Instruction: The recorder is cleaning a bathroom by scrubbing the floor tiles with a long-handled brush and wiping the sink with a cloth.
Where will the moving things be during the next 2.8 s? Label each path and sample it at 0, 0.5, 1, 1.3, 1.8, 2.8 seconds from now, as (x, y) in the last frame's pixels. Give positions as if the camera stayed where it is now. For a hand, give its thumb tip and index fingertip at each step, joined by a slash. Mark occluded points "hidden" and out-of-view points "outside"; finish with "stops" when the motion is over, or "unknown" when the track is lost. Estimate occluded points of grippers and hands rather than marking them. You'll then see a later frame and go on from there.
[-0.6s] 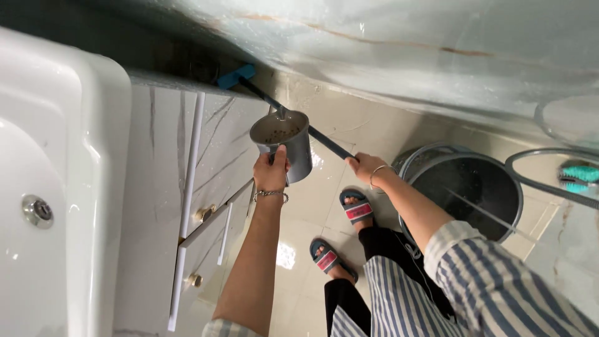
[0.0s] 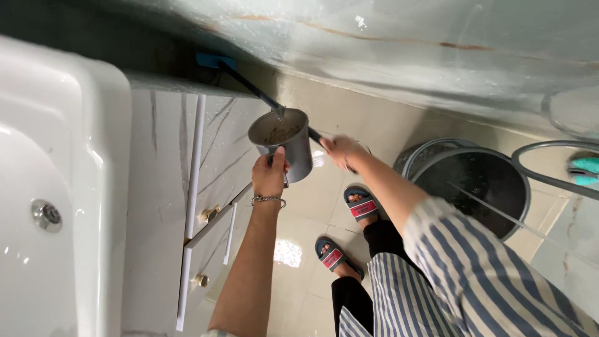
grey plastic mug: (282, 142) (279, 164) (287, 221) (284, 270) (272, 323) outside
long-handled brush with blue head: (268, 99) (331, 152) (340, 164) (366, 224) (324, 242) (299, 254)
left hand: (281, 149)/(285, 162) (319, 167)/(302, 167) (320, 222)/(305, 225) (300, 269)/(289, 267) (274, 324)/(274, 329) outside
right hand: (322, 141)/(333, 159) (381, 222)/(387, 210) (385, 225)/(387, 205) (430, 301)/(429, 275) (386, 303)/(380, 280) (356, 297)/(355, 279)

